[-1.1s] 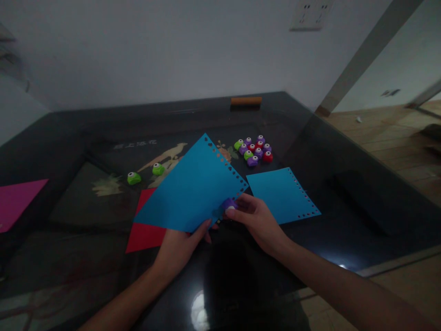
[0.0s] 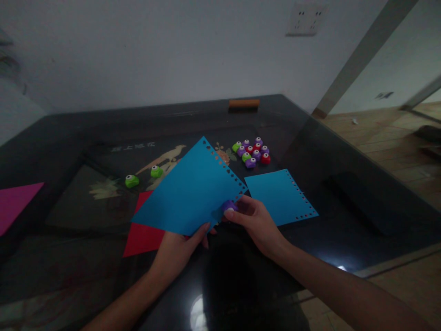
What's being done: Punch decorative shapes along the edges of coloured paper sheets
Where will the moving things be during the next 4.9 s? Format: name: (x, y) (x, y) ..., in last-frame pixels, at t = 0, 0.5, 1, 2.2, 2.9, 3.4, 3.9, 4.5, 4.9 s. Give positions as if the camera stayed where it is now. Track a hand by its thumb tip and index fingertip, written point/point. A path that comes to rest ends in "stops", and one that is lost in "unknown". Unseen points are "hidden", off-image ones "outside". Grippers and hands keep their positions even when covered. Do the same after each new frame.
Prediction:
blue paper sheet with punched edges: (193, 190) (192, 191) (192, 191) (191, 192) (191, 192) (188, 193) (185, 190) (166, 179) (156, 174)
purple craft punch: (229, 208) (229, 208) (229, 208) (230, 209) (230, 209) (228, 207) (222, 209) (223, 201) (226, 200)
left hand: (209, 223)/(206, 239) (208, 224)/(206, 239) (209, 224)/(206, 241) (209, 225)/(206, 244) (208, 225)/(207, 243) (206, 223)/(206, 240) (204, 220)/(203, 237) (194, 211)/(195, 226) (188, 205)/(190, 224)
right hand: (224, 213)/(225, 204) (224, 213)/(225, 203) (224, 213)/(224, 203) (224, 212)/(224, 201) (224, 212)/(223, 199) (222, 212)/(222, 201) (218, 215)/(217, 201) (227, 198)/(217, 196) (232, 191)/(216, 198)

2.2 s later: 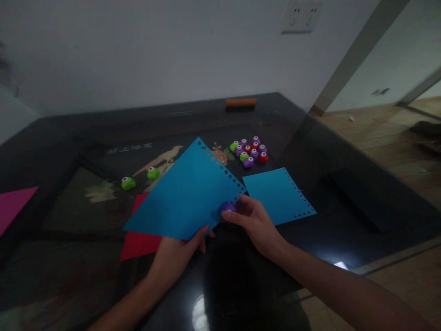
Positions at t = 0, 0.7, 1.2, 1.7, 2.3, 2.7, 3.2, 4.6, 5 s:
blue paper sheet with punched edges: (188, 193) (188, 194) (185, 194) (182, 192) (162, 181) (151, 177) (157, 177) (165, 172) (166, 172)
purple craft punch: (227, 210) (228, 209) (226, 208) (220, 210) (220, 203) (222, 202) (217, 209) (232, 200) (236, 196)
left hand: (207, 226)/(204, 246) (207, 227)/(205, 245) (204, 224)/(205, 242) (202, 221)/(202, 239) (192, 213)/(193, 228) (186, 207)/(187, 226) (186, 208)/(189, 226) (186, 204)/(185, 219) (186, 205)/(186, 218)
right hand: (221, 214)/(221, 202) (222, 213)/(221, 200) (219, 213)/(220, 202) (216, 217)/(215, 202) (225, 199)/(215, 197) (230, 192)/(214, 199) (222, 199)/(210, 202) (225, 210)/(225, 190) (230, 204)/(233, 183)

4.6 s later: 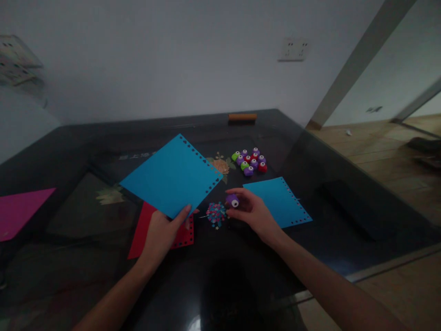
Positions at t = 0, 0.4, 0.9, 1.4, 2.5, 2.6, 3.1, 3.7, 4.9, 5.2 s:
blue paper sheet with punched edges: (174, 177) (176, 177) (176, 178) (179, 181) (195, 187) (196, 188) (199, 189) (217, 199) (271, 196) (289, 193)
purple craft punch: (233, 201) (236, 198) (237, 195) (269, 151) (274, 167) stops
left hand: (192, 206)/(190, 220) (192, 207)/(190, 220) (193, 207)/(190, 221) (193, 209)/(192, 222) (203, 217)/(197, 236) (203, 217)/(197, 235) (205, 218)/(202, 235) (213, 228)/(213, 238) (241, 235)/(245, 244) (258, 232)/(259, 232)
right hand: (226, 212)/(226, 194) (231, 207)/(234, 188) (233, 202)/(232, 186) (263, 158)/(266, 150) (275, 172)/(273, 163) (275, 171)/(273, 164) (273, 169)/(274, 162) (244, 184)/(242, 184) (283, 176)/(284, 173) (299, 182)/(299, 178)

